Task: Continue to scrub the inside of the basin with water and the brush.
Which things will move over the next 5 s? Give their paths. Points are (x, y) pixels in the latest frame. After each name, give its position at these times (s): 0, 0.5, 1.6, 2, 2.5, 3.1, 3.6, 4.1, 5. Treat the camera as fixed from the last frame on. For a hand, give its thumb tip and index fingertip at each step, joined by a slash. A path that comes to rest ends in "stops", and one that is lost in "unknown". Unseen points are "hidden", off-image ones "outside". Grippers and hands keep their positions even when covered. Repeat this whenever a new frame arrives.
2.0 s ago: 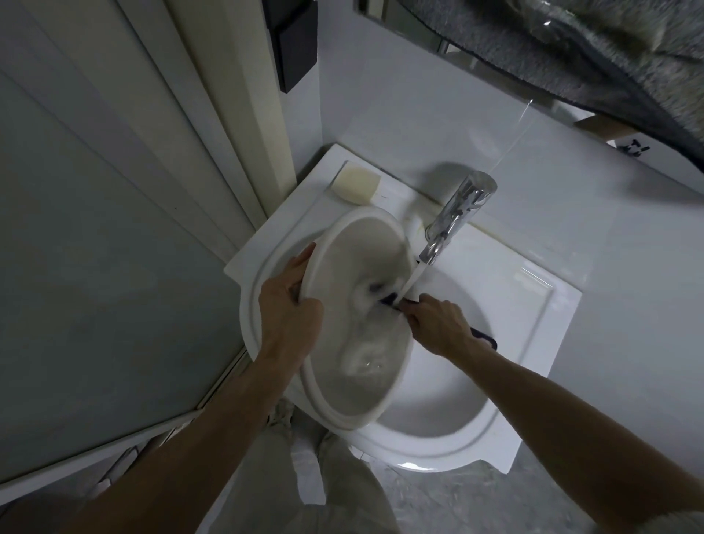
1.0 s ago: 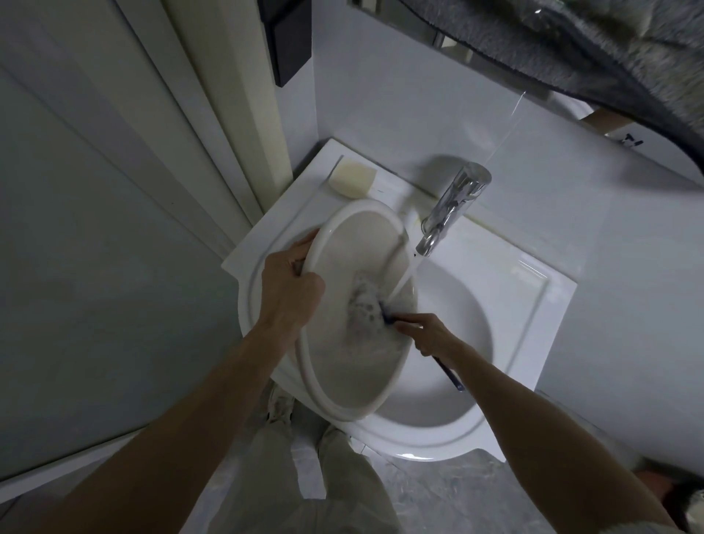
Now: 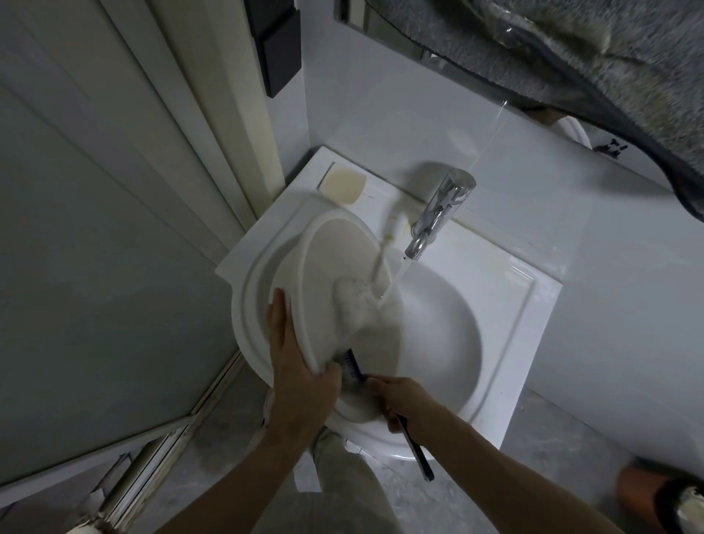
white plastic basin: (343, 313) (344, 316) (341, 312) (343, 313) (338, 312) (360, 323) (344, 309) (345, 315) (340, 310)
dark blue scrub brush: (389, 410) (424, 336) (401, 346) (392, 354) (406, 342) (405, 406) (393, 416) (410, 358) (418, 310)
left hand: (329, 363)/(283, 293) (304, 322)/(293, 258) (294, 288)/(321, 264) (301, 284)/(325, 263) (286, 293)/(303, 283) (336, 322)/(313, 258) (345, 356)/(293, 286) (305, 332)/(292, 267) (300, 301)/(316, 242)
right hand: (369, 383)/(361, 381) (396, 327)/(384, 319) (382, 337)/(374, 333) (380, 367)/(364, 359) (388, 330)/(379, 324) (382, 388)/(383, 394) (361, 388)/(365, 402) (395, 351)/(383, 343) (394, 305)/(378, 294)

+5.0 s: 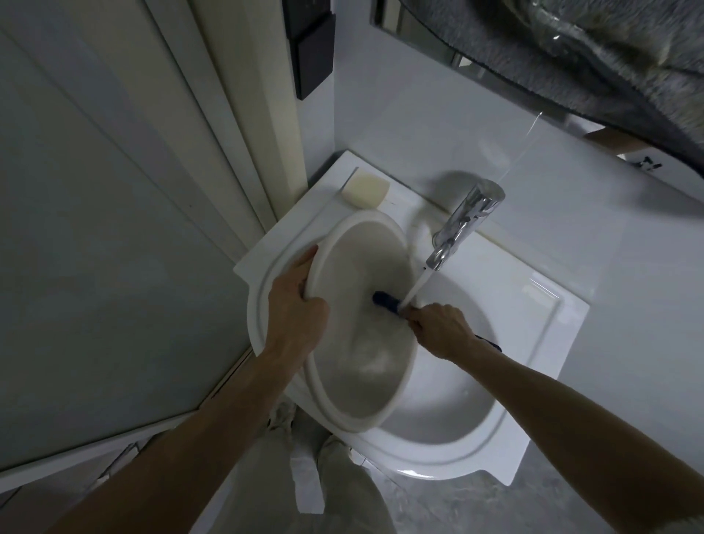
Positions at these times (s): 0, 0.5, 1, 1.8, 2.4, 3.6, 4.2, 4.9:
dark blue scrub brush: (436, 323) (441, 321) (421, 361) (404, 429) (418, 390) (438, 320) (428, 347) (409, 414)
left hand: (318, 307)/(338, 248) (329, 303)/(345, 250) (319, 287)/(342, 262) (353, 366)/(314, 285) (332, 340)/(314, 272) (326, 298)/(347, 259) (311, 295)/(335, 276) (362, 338)/(324, 267)
right hand: (411, 316)/(395, 304) (415, 315)/(402, 306) (408, 341)/(398, 341) (382, 399)/(382, 420) (399, 373)/(391, 364) (416, 325)/(398, 303) (412, 330)/(400, 326) (401, 393)/(388, 388)

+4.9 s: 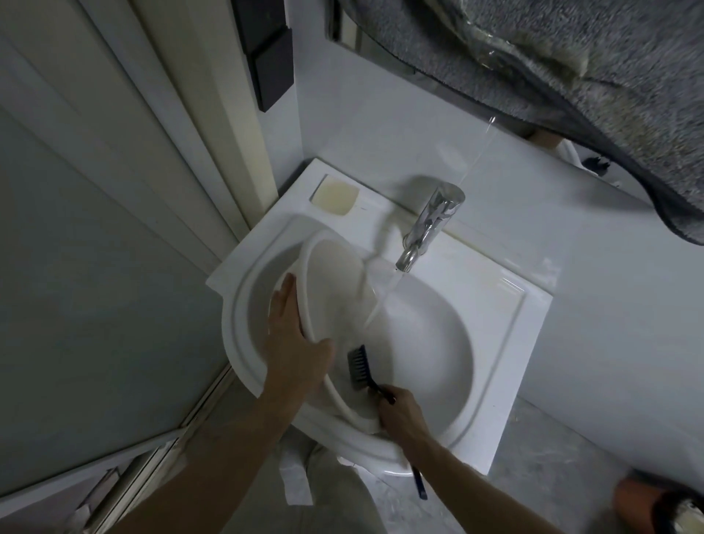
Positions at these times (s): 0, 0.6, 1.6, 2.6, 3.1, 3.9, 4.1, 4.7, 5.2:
white plastic basin: (341, 326) (343, 328) (343, 334) (348, 335) (351, 337) (348, 335) (340, 334) (343, 333) (346, 333)
dark blue scrub brush: (388, 414) (382, 403) (364, 344) (392, 400) (386, 414) (342, 349) (366, 423) (364, 419) (434, 310)
left hand: (334, 343)/(295, 275) (312, 328)/(305, 262) (292, 308)/(318, 278) (297, 310)/(325, 285) (304, 311)/(335, 277) (299, 307)/(316, 274) (286, 312)/(312, 290) (292, 313)/(319, 292) (304, 293)/(325, 270)
right hand: (380, 394)/(367, 390) (365, 382)/(359, 374) (355, 313)/(351, 330) (367, 373)/(371, 386) (360, 387)/(363, 399) (332, 315)/(324, 325) (328, 392)/(327, 401) (327, 390)/(316, 384) (423, 318)/(399, 283)

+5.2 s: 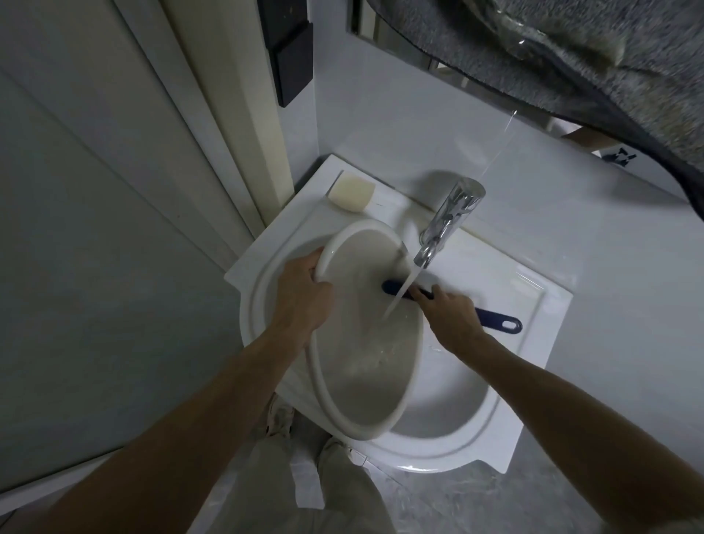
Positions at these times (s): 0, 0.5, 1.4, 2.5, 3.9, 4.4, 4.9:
dark blue scrub brush: (451, 307) (438, 345) (409, 361) hidden (408, 355) (382, 412) (362, 385)
left hand: (324, 287)/(346, 265) (331, 294)/(344, 254) (326, 296)/(344, 256) (315, 296)/(332, 256) (314, 299)/(335, 262) (303, 302)/(327, 266) (317, 299)/(333, 261)
right hand: (440, 315)/(415, 279) (409, 336)/(401, 327) (394, 347)/(391, 346) unknown

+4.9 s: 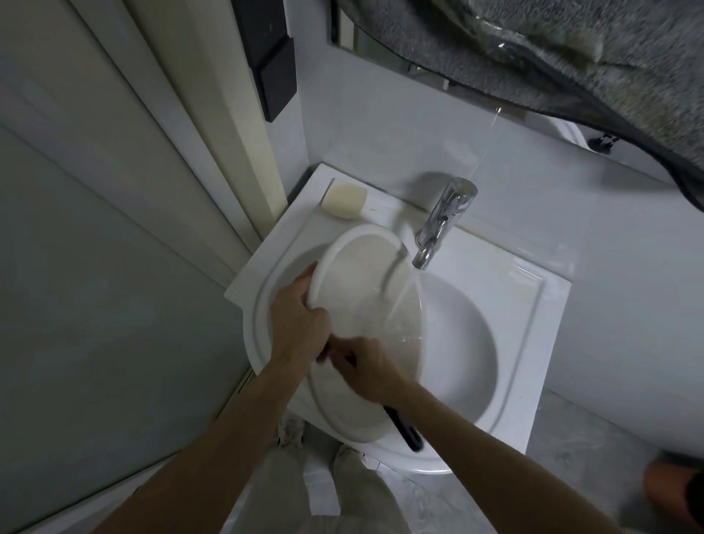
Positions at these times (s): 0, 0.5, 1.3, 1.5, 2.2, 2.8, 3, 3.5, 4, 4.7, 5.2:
white plastic basin: (364, 330) (367, 333) (353, 325) (348, 324) (349, 326) (343, 326) (348, 327) (360, 333) (342, 322) (348, 331) (353, 333)
dark blue scrub brush: (372, 392) (356, 329) (416, 318) (408, 360) (419, 354) (415, 362) (422, 375) (409, 416) (430, 351) (418, 345) (416, 394)
left hand: (320, 311)/(333, 271) (323, 299)/(334, 272) (317, 283)/(330, 251) (305, 284)/(321, 249) (307, 275)/(331, 249) (300, 264)/(335, 243) (321, 269)/(338, 242) (315, 346)/(301, 285) (300, 287)/(317, 248) (300, 281)/(326, 249) (356, 323)/(322, 262)
right hand: (334, 347)/(322, 346) (346, 294)/(343, 278) (395, 310)/(383, 281) (380, 351)/(363, 336) (396, 345)/(373, 327) (390, 338)/(388, 323) (393, 352)/(383, 336) (385, 387)/(378, 385) (399, 345)/(379, 325) (392, 334)/(382, 328) (389, 372)/(381, 371)

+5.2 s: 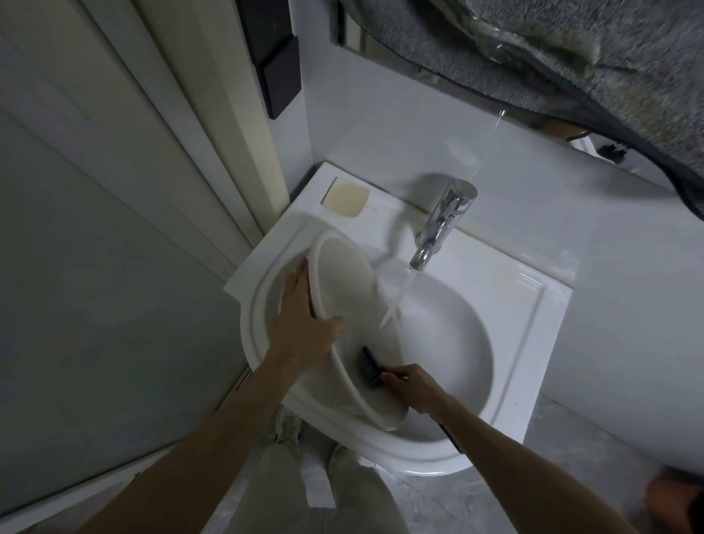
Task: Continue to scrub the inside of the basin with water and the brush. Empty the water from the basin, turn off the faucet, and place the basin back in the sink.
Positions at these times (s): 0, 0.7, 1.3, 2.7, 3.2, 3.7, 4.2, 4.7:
white plastic basin: (345, 330) (354, 336) (349, 339) (377, 359) (381, 348) (357, 333) (324, 301) (311, 258)
dark blue scrub brush: (409, 395) (430, 339) (418, 359) (404, 353) (435, 391) (398, 376) (418, 386) (410, 338)
left hand: (348, 320)/(317, 259) (311, 318)/(330, 308) (297, 307)/(306, 290) (299, 354)/(313, 313) (301, 348)/(315, 308) (310, 326)/(326, 274) (299, 317)/(315, 244) (285, 329)/(326, 266)
right hand: (383, 372)/(376, 370) (403, 334)/(394, 311) (388, 354)/(375, 345) (389, 336)/(389, 341) (420, 389)/(416, 390) (383, 350)/(383, 347) (404, 359)/(396, 356) (404, 317)/(397, 324)

